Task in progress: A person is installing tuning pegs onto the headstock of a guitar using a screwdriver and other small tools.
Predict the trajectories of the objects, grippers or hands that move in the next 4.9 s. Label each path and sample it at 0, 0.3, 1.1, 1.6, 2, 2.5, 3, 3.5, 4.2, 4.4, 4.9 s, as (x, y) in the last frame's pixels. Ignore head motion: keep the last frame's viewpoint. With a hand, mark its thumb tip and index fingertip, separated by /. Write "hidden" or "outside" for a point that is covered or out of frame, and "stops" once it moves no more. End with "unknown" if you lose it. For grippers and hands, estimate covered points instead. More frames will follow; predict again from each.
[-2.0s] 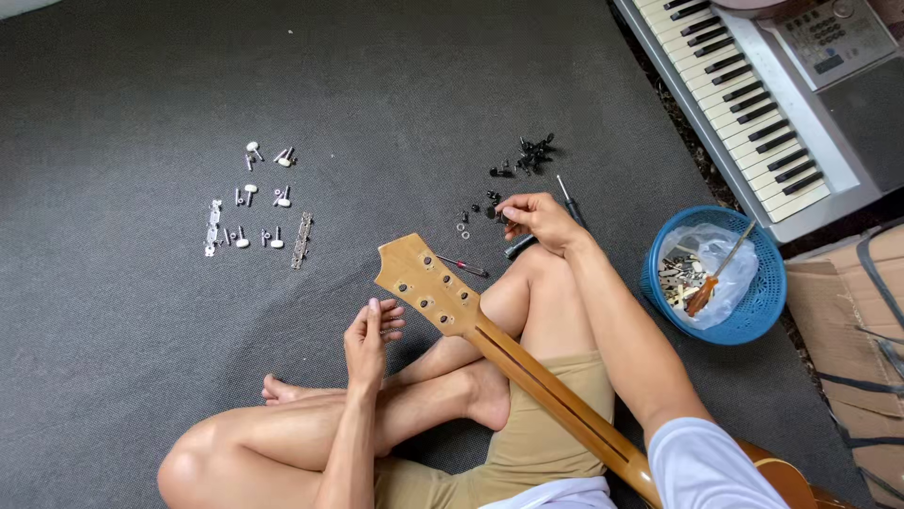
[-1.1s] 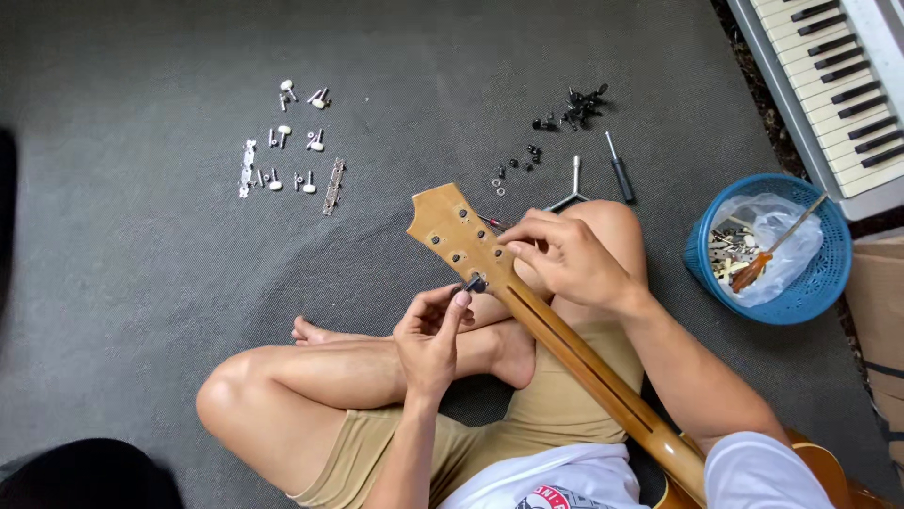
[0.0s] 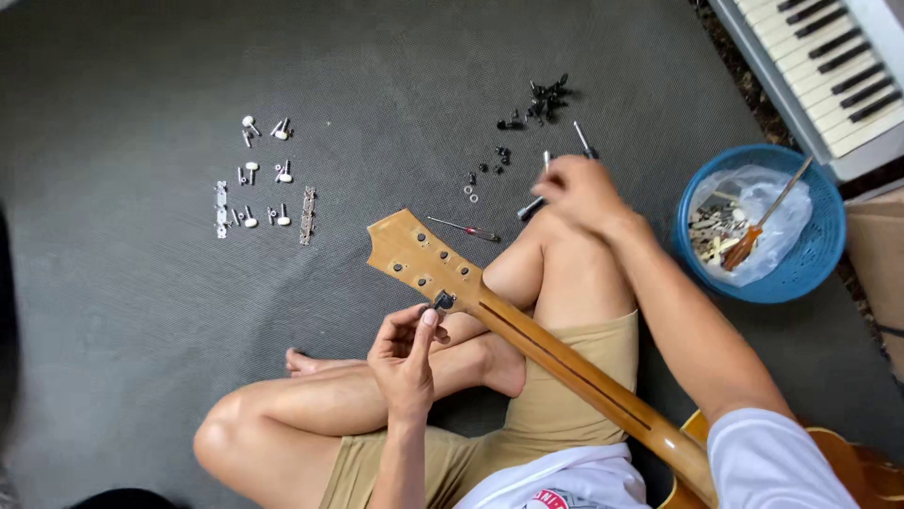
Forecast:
wooden acoustic guitar: (558, 361) (557, 358) (558, 361) (564, 359) (572, 371) (577, 376) (580, 380) (580, 379) (578, 374) (579, 372) (570, 367)
small red-handled screwdriver: (466, 229) (463, 226) (465, 230) (511, 198) (507, 302) (484, 315) (475, 319) (473, 319) (443, 334) (423, 345) (434, 338)
left hand: (429, 315)/(426, 310) (414, 326)/(412, 319) (431, 310)/(429, 304) (442, 298)/(430, 299) (450, 297)/(425, 290) (448, 301)/(437, 291) (450, 299)/(440, 290) (452, 299)/(442, 291) (449, 305)/(444, 293) (458, 306)/(447, 290) (460, 298)/(446, 298)
right hand: (540, 187)/(542, 187) (470, 230)/(482, 226) (471, 240)/(472, 222) (513, 204)/(510, 187) (515, 308)/(507, 299) (499, 323)/(491, 314) (494, 324)/(484, 318) (493, 323)/(485, 319) (474, 346)/(462, 334) (445, 343)/(468, 325) (465, 330)/(490, 321)

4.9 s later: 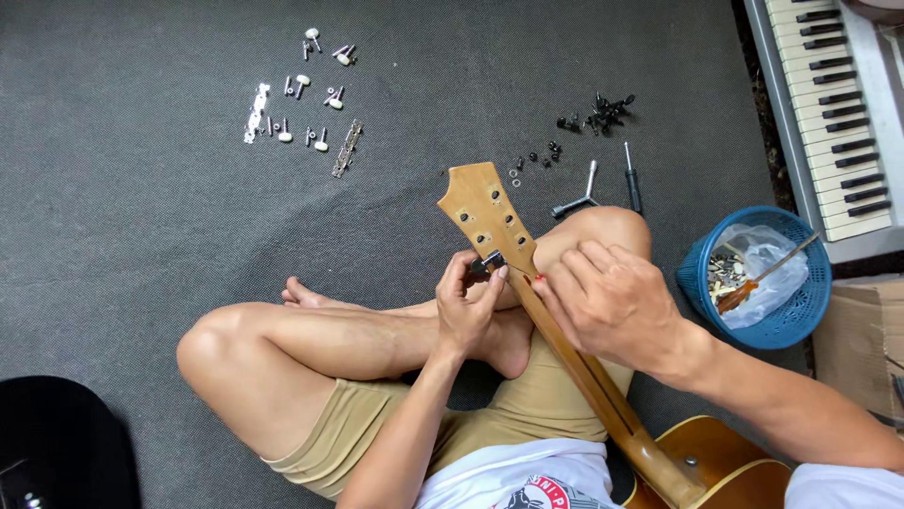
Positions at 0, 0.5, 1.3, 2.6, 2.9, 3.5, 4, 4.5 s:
right hand: (538, 288)/(559, 287) (551, 289)/(550, 290) (532, 297)/(543, 274) (549, 288)/(555, 290) (525, 294)/(557, 290) (559, 291)/(550, 288) (563, 290)/(546, 277) (557, 290)/(539, 280)

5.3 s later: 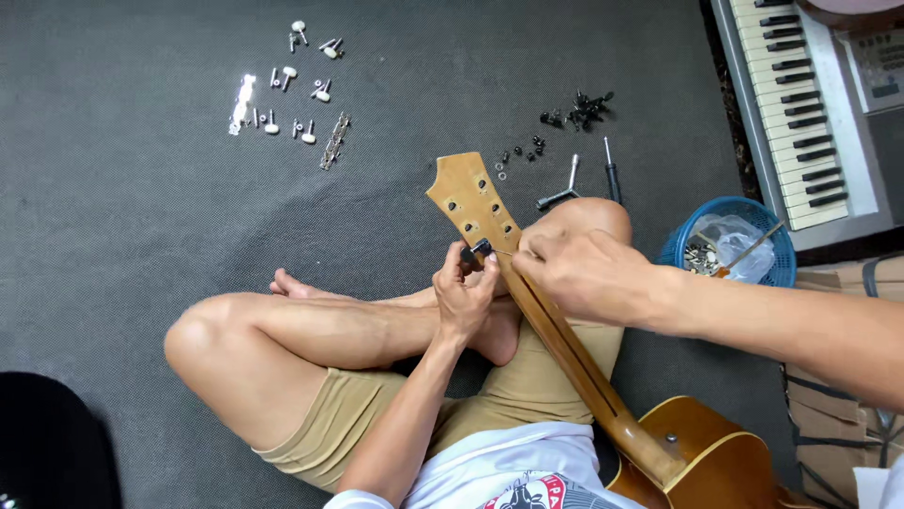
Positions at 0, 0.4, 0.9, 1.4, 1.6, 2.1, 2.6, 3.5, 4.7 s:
right hand: (547, 281)/(541, 266) (521, 265)/(520, 256) (531, 258)/(530, 252) (537, 266)/(521, 255) (518, 263)/(520, 250) (528, 269)/(509, 253) (542, 273)/(523, 265) (519, 276)/(518, 263) (536, 272)/(524, 267)

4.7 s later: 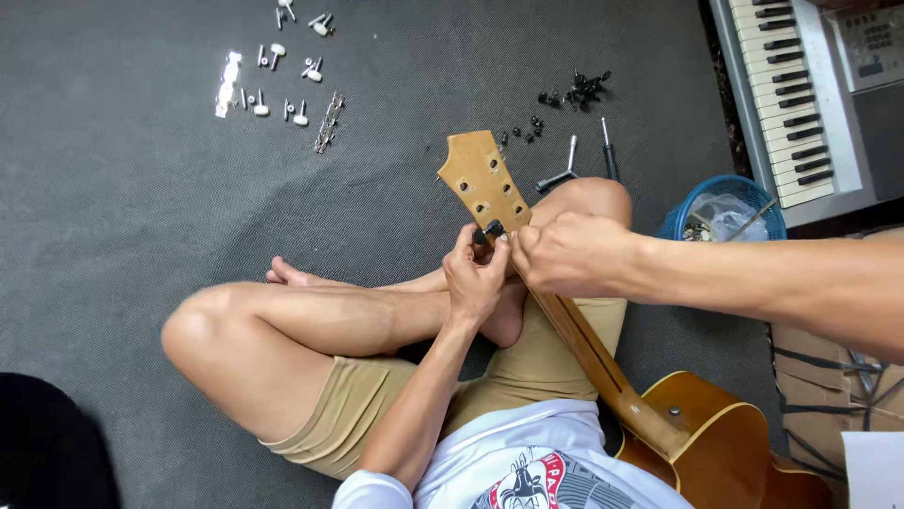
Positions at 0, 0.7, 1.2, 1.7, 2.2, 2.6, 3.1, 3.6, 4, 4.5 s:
black tuning peg: (549, 99) (549, 99) (549, 99) (549, 99) (553, 102) (573, 96) (511, 210) (480, 212) stops
small red-handled screwdriver: (513, 235) (513, 235) (600, 100) (570, 99) (549, 103) (597, 96) (533, 190) (596, 117) (589, 100) (606, 106)
left hand: (500, 238)/(494, 233) (502, 237)/(495, 235) (508, 232)/(498, 234) (501, 241)/(489, 229) (441, 225)/(444, 221) (435, 225)/(437, 221) (437, 229)/(446, 217) (467, 224)/(458, 218) (425, 198)/(429, 198) (413, 193)/(408, 187)
right hand: (546, 252)/(533, 247) (545, 261)/(533, 248) (604, 128)/(596, 114) (565, 103)/(566, 88) (545, 110)/(547, 97) (565, 104)/(566, 96) (505, 219)/(498, 206) (576, 108)/(573, 136) (579, 109)/(577, 109) (580, 113)/(578, 119)

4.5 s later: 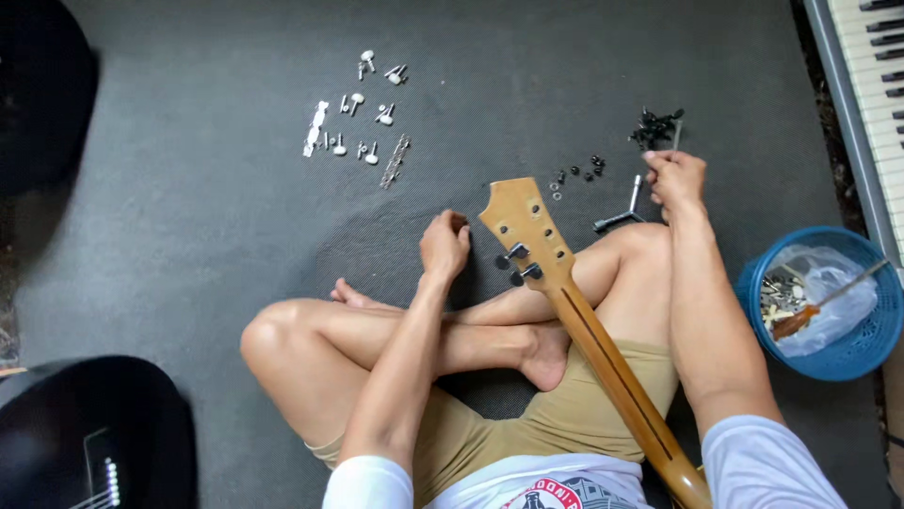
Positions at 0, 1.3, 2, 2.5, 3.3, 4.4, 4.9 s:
small red-handled screwdriver: (675, 146) (628, 190) (565, 338) (554, 341) (576, 341) (602, 323) (588, 292)
left hand: (465, 227)/(461, 221) (439, 226)/(444, 229) (509, 322)/(511, 328) (542, 335)/(544, 340) (512, 313)/(519, 322) (551, 290)/(559, 285) (534, 288)/(551, 261)
right hand: (645, 153)/(644, 158) (647, 189)/(640, 177) (580, 343)/(571, 348) (561, 361)/(555, 362) (603, 350)/(588, 356) (621, 346)/(613, 330) (603, 307)/(597, 306)

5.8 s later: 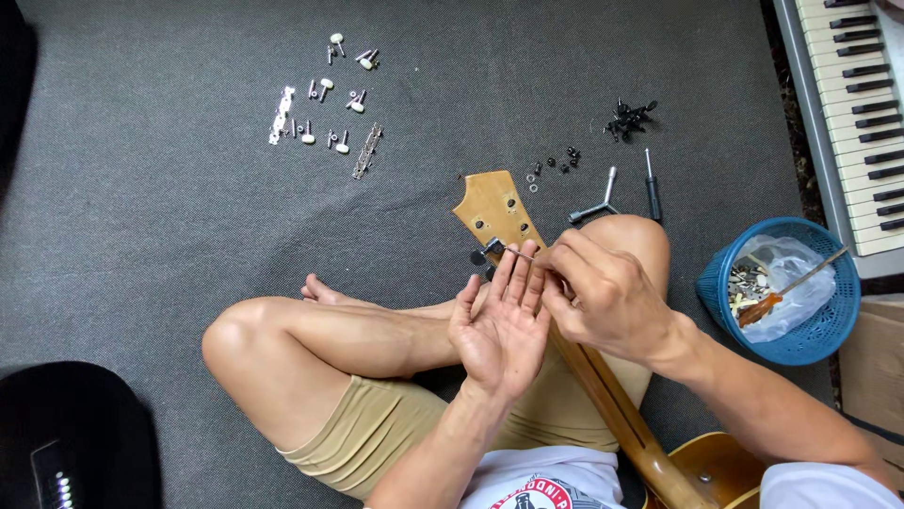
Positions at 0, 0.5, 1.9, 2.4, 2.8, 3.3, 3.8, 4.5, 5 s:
small red-handled screwdriver: (535, 263) (525, 259) (532, 256) (530, 253) (527, 253) (530, 244) (532, 248) (528, 250) (524, 251)
left hand: (474, 281)/(512, 246) (502, 304)/(519, 289) (503, 247)/(473, 217) (503, 249)/(474, 221) (501, 250)/(472, 221) (487, 250)/(476, 212) (492, 251)/(481, 216) (508, 251)/(482, 220) (506, 252)/(481, 224)
right hand: (548, 269)/(542, 269) (528, 267)/(537, 264) (544, 271)/(547, 255) (549, 268)/(551, 262) (554, 262)/(555, 256) (547, 255)/(554, 255) (556, 257)/(554, 248) (545, 274)/(553, 249) (541, 245)/(543, 247)

